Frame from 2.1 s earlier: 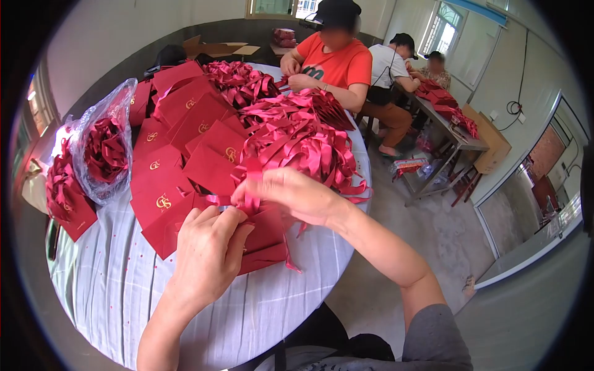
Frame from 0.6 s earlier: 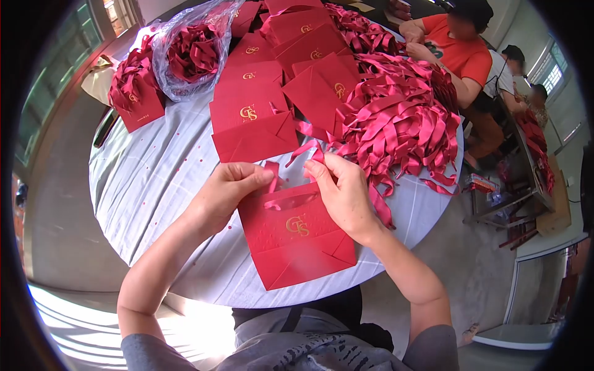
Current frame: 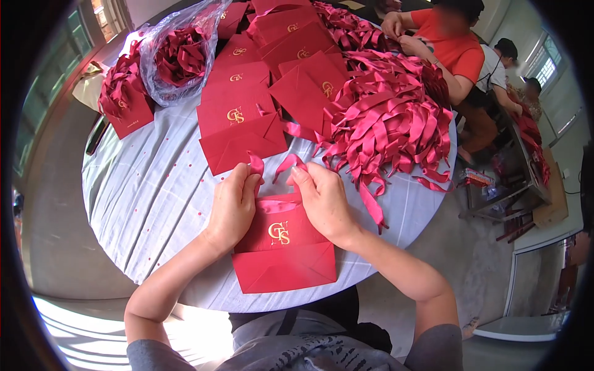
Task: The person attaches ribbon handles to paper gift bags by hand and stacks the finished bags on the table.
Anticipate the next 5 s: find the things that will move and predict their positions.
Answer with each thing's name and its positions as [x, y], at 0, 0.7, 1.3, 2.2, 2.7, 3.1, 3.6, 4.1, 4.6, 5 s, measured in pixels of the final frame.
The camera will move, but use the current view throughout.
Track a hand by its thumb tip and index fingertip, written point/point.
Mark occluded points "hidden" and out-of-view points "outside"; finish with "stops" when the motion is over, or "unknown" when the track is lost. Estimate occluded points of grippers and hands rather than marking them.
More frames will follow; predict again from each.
red paper gift bag with gold logo: [282, 243] [214, 223] [290, 196] [282, 210] [261, 214] [228, 160] [238, 164] [243, 166] stops
pink satin ribbon: [277, 204] [274, 174] [271, 134] [238, 164] [207, 177] [172, 142] [180, 147] hidden hidden hidden
left hand: [255, 176]/[251, 180] [251, 153]/[270, 164] [166, 164]/[173, 166] [233, 204]/[242, 189] [208, 214]/[206, 207] [181, 161]/[174, 165] [184, 168]/[180, 165] [189, 167]/[188, 159] [184, 161]/[187, 154] [185, 162]/[187, 157]
right hand: [295, 169]/[297, 183] [263, 197]/[261, 162] [280, 176]/[290, 163] [293, 205]/[303, 191] [307, 213]/[285, 186] [375, 195]/[386, 191] [342, 224]/[354, 223] [330, 215]/[343, 215] [328, 210]/[344, 207] [348, 212]/[352, 204]

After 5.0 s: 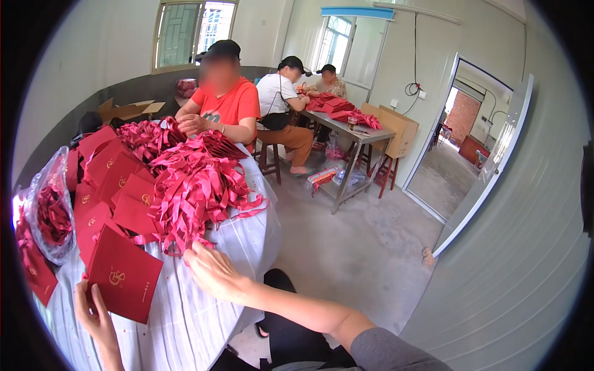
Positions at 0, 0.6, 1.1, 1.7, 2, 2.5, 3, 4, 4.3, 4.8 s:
red paper gift bag with gold logo: [122, 275] [121, 276] [119, 278] [121, 277] [120, 276] [123, 277] [123, 283] [129, 286] stops
pink satin ribbon: hidden hidden hidden [168, 220] [162, 216] [132, 231] [149, 259] [163, 303] stops
left hand: [90, 285]/[90, 283] [89, 285]/[91, 285] [88, 284]/[90, 285] [92, 285]/[87, 282] [92, 285]/[89, 283] [94, 285]/[89, 285] [92, 287]/[89, 288] [112, 277]/[113, 271] stops
right hand: [195, 267]/[194, 260] [155, 252]/[157, 248] [141, 251]/[139, 250] [179, 202]/[172, 185] [168, 195]/[164, 185] [116, 192]/[114, 169] [129, 226]/[124, 225] [125, 264]/[121, 255] [128, 266]/[123, 260] [126, 272]/[124, 268]

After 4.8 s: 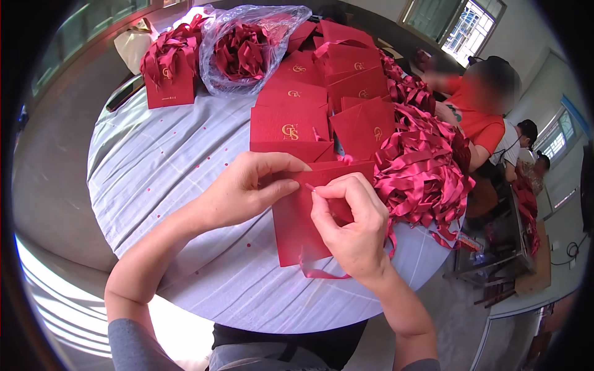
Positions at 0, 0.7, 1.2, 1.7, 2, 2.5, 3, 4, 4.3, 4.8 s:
red paper gift bag with gold logo: [311, 215] [360, 210] [326, 237] [336, 239] [337, 234] [338, 220] [337, 223] [299, 207] stops
pink satin ribbon: [329, 275] [329, 270] [346, 277] [365, 267] [354, 255] [329, 231] [328, 229] [348, 187] [365, 184] [391, 164]
left hand: [295, 186]/[305, 175] [300, 204]/[320, 187] [280, 221]/[317, 188] [300, 225]/[310, 214] [327, 232]/[324, 216] [318, 226]/[319, 210] [319, 223]/[318, 204] [271, 167]/[266, 158] stops
right hand: [322, 196]/[329, 194] [325, 206]/[340, 190] [337, 229]/[340, 222] [343, 204]/[343, 211] [320, 162]/[319, 170] [303, 102]/[304, 113] [296, 92]/[296, 106] [369, 187]/[364, 190] [381, 181]/[381, 180] [412, 163]/[406, 144]

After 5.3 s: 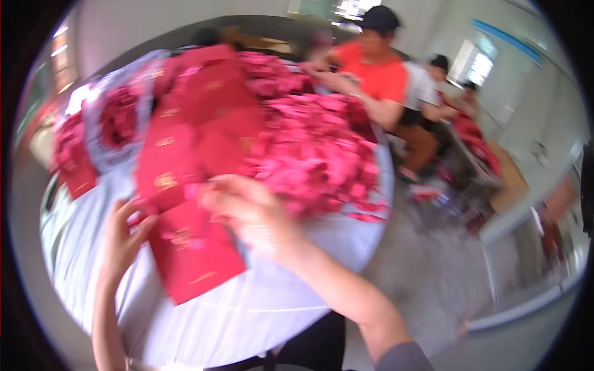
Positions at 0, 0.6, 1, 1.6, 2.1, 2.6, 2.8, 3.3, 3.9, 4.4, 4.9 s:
red paper gift bag with gold logo: [193, 250] [193, 259] [188, 247] [187, 250] [191, 253] [196, 257] [195, 255] [197, 252] [195, 250] [199, 250] [216, 261]
pink satin ribbon: [193, 199] [201, 245] [197, 245] [182, 247] [222, 237] [221, 226] [218, 231] [199, 228] [196, 217] [195, 201] [189, 211]
left hand: [152, 220]/[145, 214] [163, 213]/[162, 204] [172, 217]/[174, 202] [179, 219]/[187, 207] [189, 229]/[191, 210] [189, 230]/[192, 215] [190, 235]/[192, 221] [186, 251]/[183, 233] [192, 248]/[188, 232] [191, 244]/[189, 229] [241, 285]/[195, 231]
right hand: [212, 193]/[205, 188] [198, 211]/[194, 208] [206, 205]/[208, 196] [207, 218]/[213, 214] [215, 222]/[216, 223] [208, 219]/[210, 207] [213, 228]/[214, 208] [203, 230]/[205, 227] [192, 203]/[194, 209] [201, 198]/[197, 205] [197, 210]/[212, 206]

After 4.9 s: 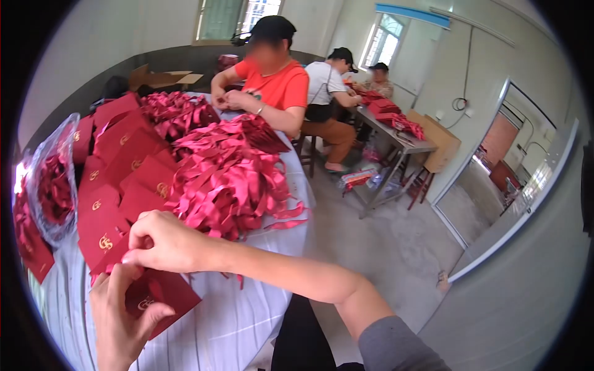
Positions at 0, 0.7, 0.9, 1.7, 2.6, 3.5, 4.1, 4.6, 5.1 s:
red paper gift bag with gold logo: [156, 301] [153, 292] [150, 292] [152, 293] [163, 297] [181, 334] [180, 333] [181, 329] [174, 330]
pink satin ribbon: [125, 264] [139, 238] [143, 235] [135, 225] [136, 233] [154, 303] [154, 307] [153, 307] [148, 309]
left hand: [181, 315]/[134, 280] [143, 284]/[137, 279] [143, 282]/[136, 278] [148, 288]/[138, 282] [137, 291]/[139, 282] [142, 309]/[135, 302] [143, 301]/[140, 303] [132, 301]/[130, 295] [134, 306]/[129, 306]
right hand: [130, 261]/[142, 254] [143, 212]/[157, 230] [149, 229]/[175, 247] [127, 215]/[127, 209] [132, 252]/[129, 248] [199, 272]/[205, 257] [320, 318]/[310, 306] [318, 328]/[306, 326] [336, 281]/[336, 273]

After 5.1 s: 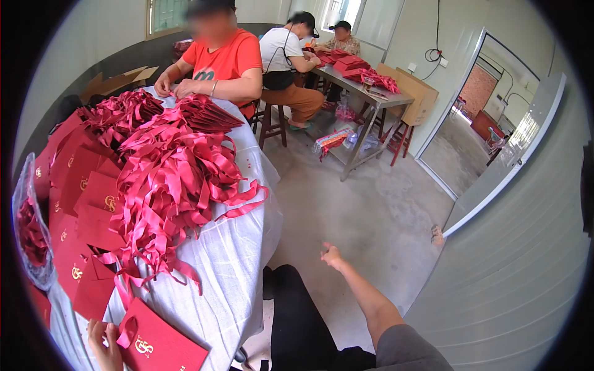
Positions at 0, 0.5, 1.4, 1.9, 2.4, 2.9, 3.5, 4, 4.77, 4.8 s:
red paper gift bag with gold logo: [156, 345] [155, 346] [150, 354] [109, 365] outside [121, 363] [124, 364] [125, 359] [145, 364] [146, 363]
pink satin ribbon: [127, 329] [126, 332] [126, 335] [86, 344] [85, 357] [91, 344] [102, 344] [88, 326] [97, 332] [98, 331]
left hand: [114, 329]/[112, 330] [97, 323]/[97, 326] [115, 354]/[112, 346] [98, 364]/[89, 359] unknown
right hand: [321, 256]/[320, 247] [341, 204]/[360, 193] [90, 286]/[84, 287] [96, 353]/[105, 348] [89, 362]/[93, 359] [82, 336]/[86, 329] [89, 336]/[109, 332] [77, 318]/[78, 315] [69, 316]/[69, 303] [70, 316]/[70, 303]

